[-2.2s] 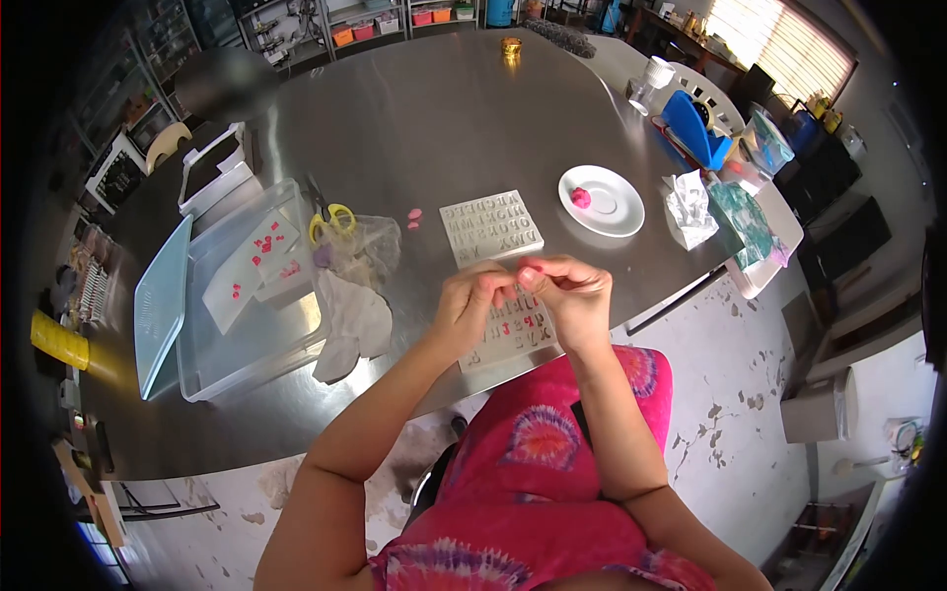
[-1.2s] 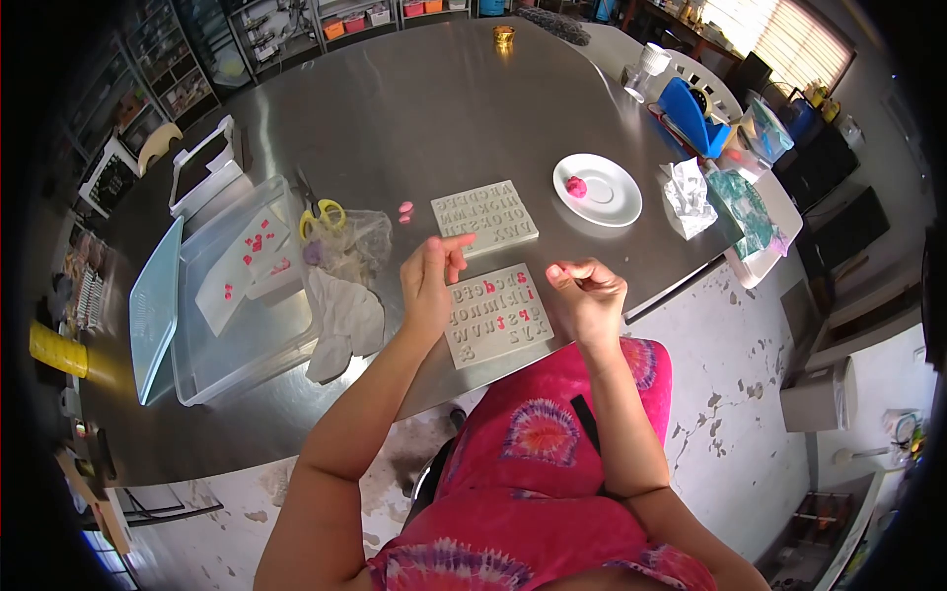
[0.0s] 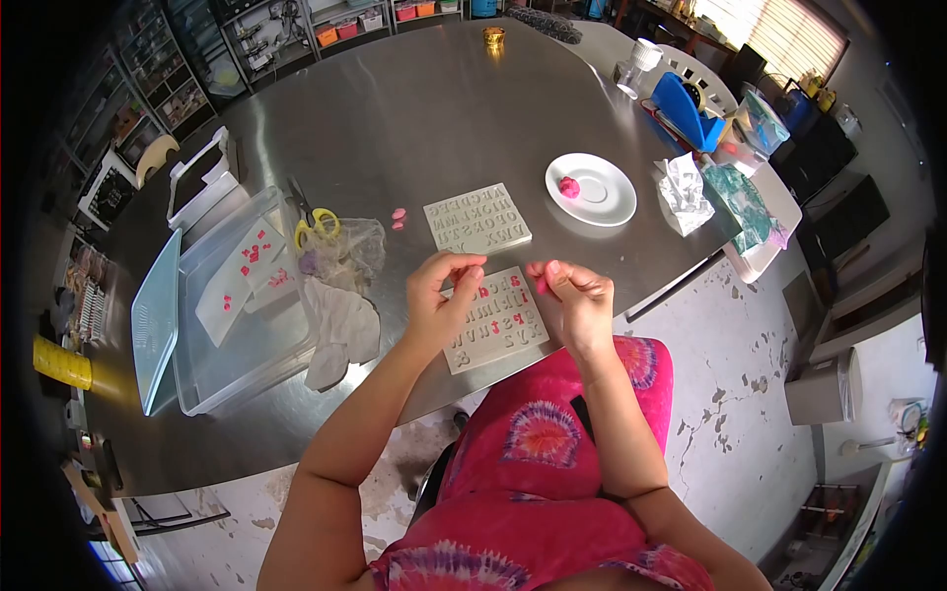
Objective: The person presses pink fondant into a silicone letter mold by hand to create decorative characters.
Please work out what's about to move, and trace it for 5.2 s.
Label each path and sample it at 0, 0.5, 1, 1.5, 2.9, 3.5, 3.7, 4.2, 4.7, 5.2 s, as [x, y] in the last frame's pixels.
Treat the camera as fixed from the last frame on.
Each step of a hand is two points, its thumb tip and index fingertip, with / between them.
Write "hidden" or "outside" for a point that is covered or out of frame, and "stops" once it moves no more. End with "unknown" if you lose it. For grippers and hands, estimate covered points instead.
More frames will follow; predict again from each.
small piece of pink fondant: [542, 284] [545, 293] [498, 293] [507, 281] [501, 306] [549, 317] [540, 330] [536, 335] [533, 348] [538, 335]
left hand: [478, 272]/[481, 262] [448, 254]/[452, 247] [505, 300]/[507, 270] [503, 293]/[506, 249] [504, 307]/[513, 273] [500, 294]/[508, 279] [521, 332]/[528, 321] [519, 329]/[515, 322] [508, 329]/[510, 320] [506, 330]/[512, 319]
right hand: [544, 266]/[535, 268] [539, 272]/[544, 281] [498, 299]/[505, 286] [499, 285]/[498, 266] [502, 294]/[497, 293] [540, 322]/[548, 325] [531, 342]/[543, 337] [523, 341]/[536, 330] [522, 346]/[524, 338] [522, 335]/[530, 334]

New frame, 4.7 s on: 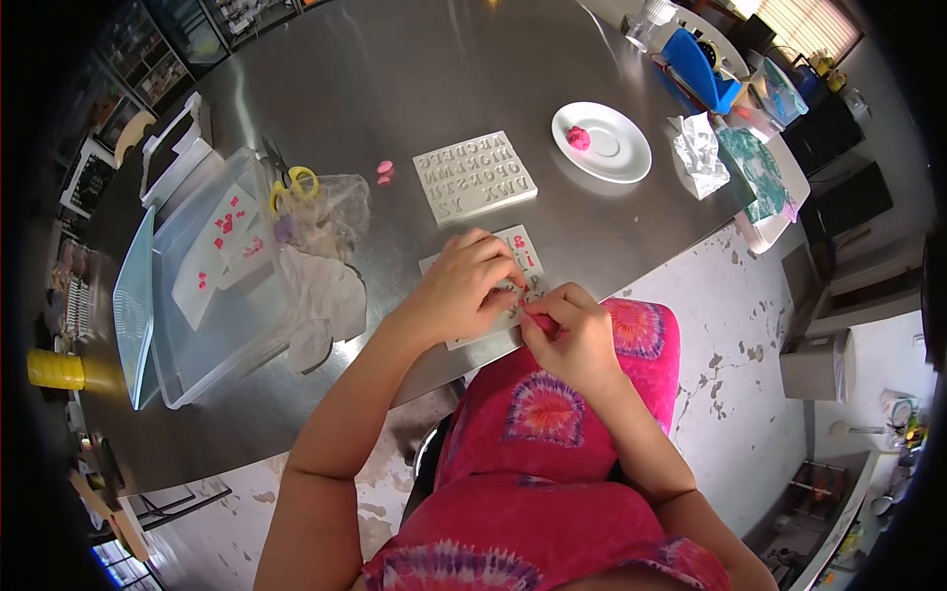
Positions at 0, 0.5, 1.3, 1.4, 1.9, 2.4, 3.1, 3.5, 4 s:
small piece of pink fondant: [542, 321] [546, 305] [539, 318] [532, 311] [541, 298] [541, 300] [535, 299] [537, 298] [545, 321]
left hand: [513, 299]/[516, 288] [510, 299]/[517, 287] [509, 297]/[517, 282] [508, 296]/[517, 279] [491, 270]/[501, 260] [493, 268]/[503, 264] [504, 293]/[508, 289] [506, 294]/[508, 284] [515, 319]/[522, 318]
right hand: [528, 319]/[531, 310] [528, 305]/[537, 304] [533, 319]/[531, 308] [537, 309]/[534, 302] [525, 299]/[539, 303] [525, 301]/[538, 305] [527, 299]/[537, 305] [524, 301]/[534, 301] [542, 327]/[551, 305]

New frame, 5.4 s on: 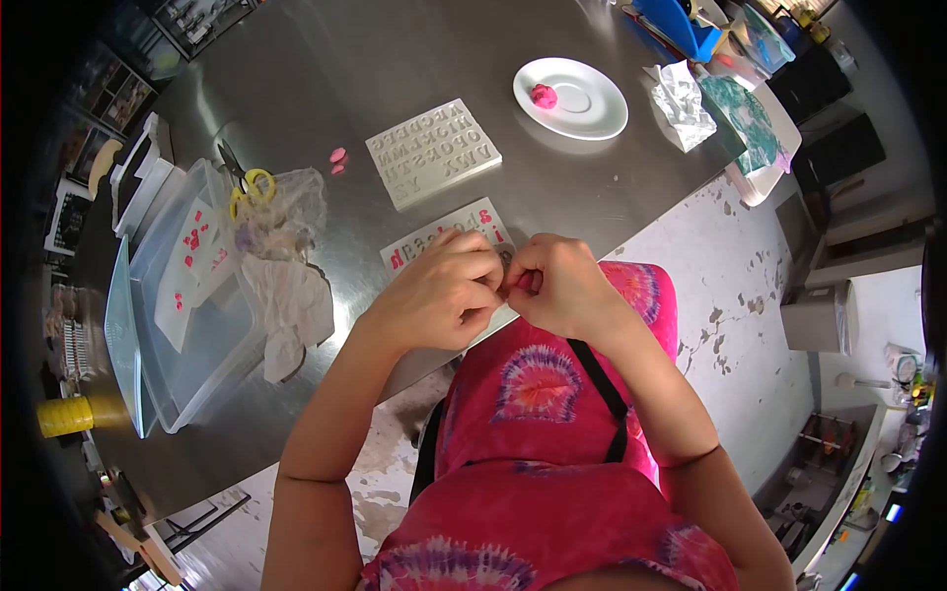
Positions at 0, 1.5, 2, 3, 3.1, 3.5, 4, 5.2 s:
small piece of pink fondant: [524, 281] [542, 278] [545, 279] [536, 290] [548, 278] [542, 283] [535, 293] [538, 284]

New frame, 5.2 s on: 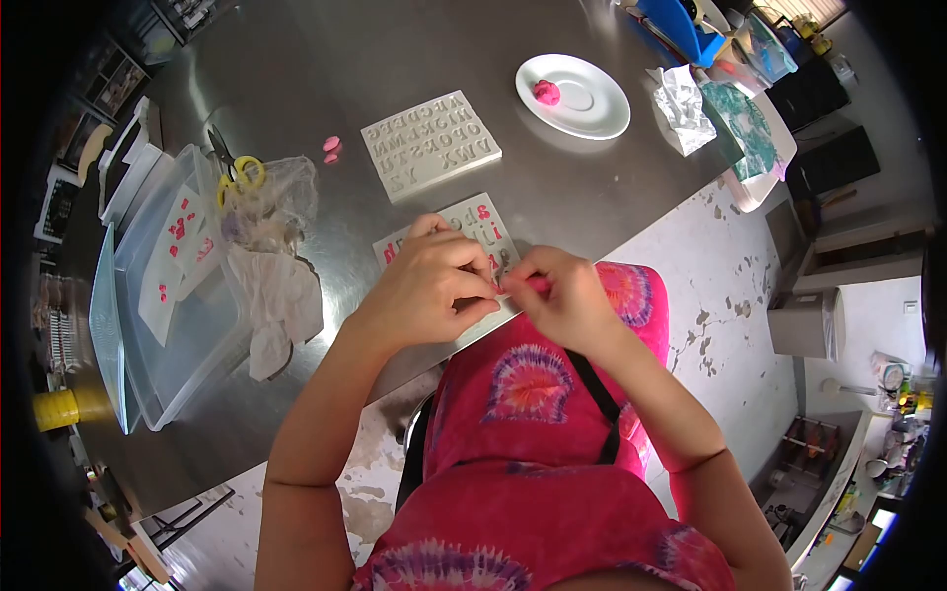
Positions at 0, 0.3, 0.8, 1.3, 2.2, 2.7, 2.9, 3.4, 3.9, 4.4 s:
small piece of pink fondant: [537, 284] [540, 286] [538, 290] [549, 277] [494, 254] [485, 258] [488, 260] [491, 271] [493, 287] [496, 294]
left hand: [491, 308]/[483, 303] [494, 310]/[486, 305] [492, 307]/[481, 308] [491, 307]/[487, 306] [495, 266]/[488, 243] [496, 265]/[491, 244] [494, 267]/[486, 248] [498, 276]/[492, 263] [506, 301]/[485, 293] [509, 307]/[486, 299]
right hand: [515, 284]/[522, 280] [514, 287]/[523, 284] [512, 290]/[520, 290] [515, 285]/[524, 287] [496, 257]/[494, 245] [497, 247]/[492, 244] [495, 245]/[490, 243] [505, 255]/[500, 255] [509, 262]/[513, 261] [505, 273]/[513, 268]

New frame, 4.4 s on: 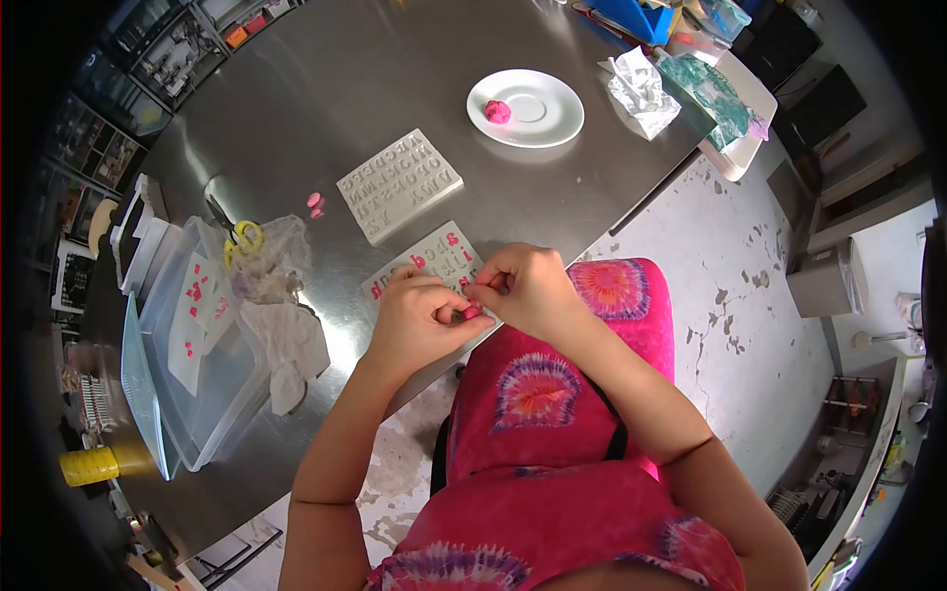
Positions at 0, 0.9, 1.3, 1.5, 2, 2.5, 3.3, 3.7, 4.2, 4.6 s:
small piece of pink fondant: [471, 312] [472, 312] [466, 308] [467, 308] [466, 308] [468, 309] [427, 275] [431, 278] [435, 282] [438, 284]
left hand: [485, 322]/[461, 317] [483, 323]/[465, 317] [473, 313]/[460, 313] [471, 315]/[461, 311] [476, 316]/[462, 311] [476, 319]/[465, 313] [433, 280]/[427, 274] [436, 279]/[441, 277] [456, 292]/[452, 288] [455, 301]/[451, 284]

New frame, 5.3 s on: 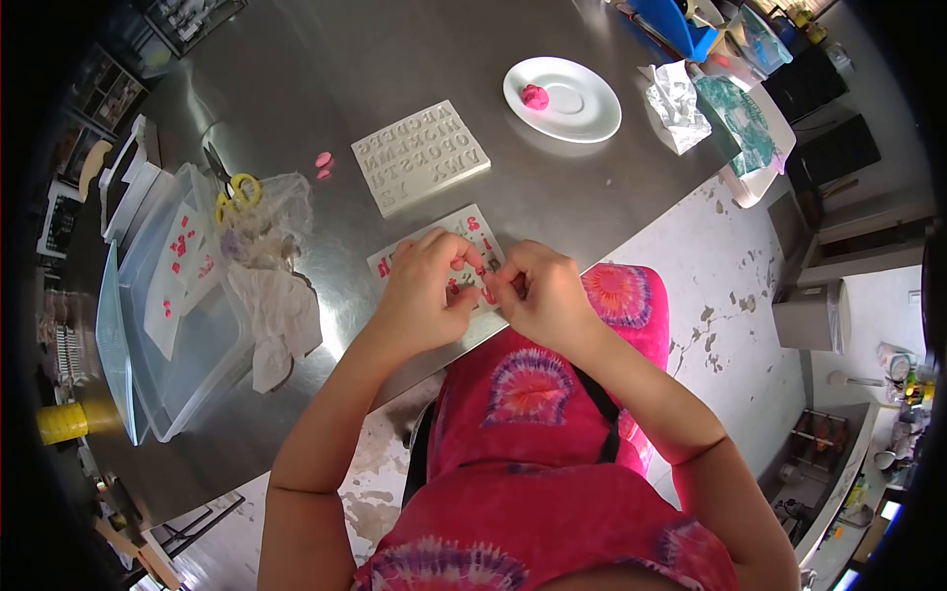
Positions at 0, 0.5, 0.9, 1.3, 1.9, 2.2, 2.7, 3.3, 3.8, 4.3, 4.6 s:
left hand: [472, 291]/[470, 269] [468, 289]/[468, 266] [470, 286]/[466, 266] [465, 282]/[463, 265] [474, 282]/[466, 261] [472, 276]/[459, 260] [471, 277]/[460, 259] [479, 293]/[465, 265] [481, 292]/[474, 250] [466, 288]/[469, 240] [459, 288]/[467, 241]

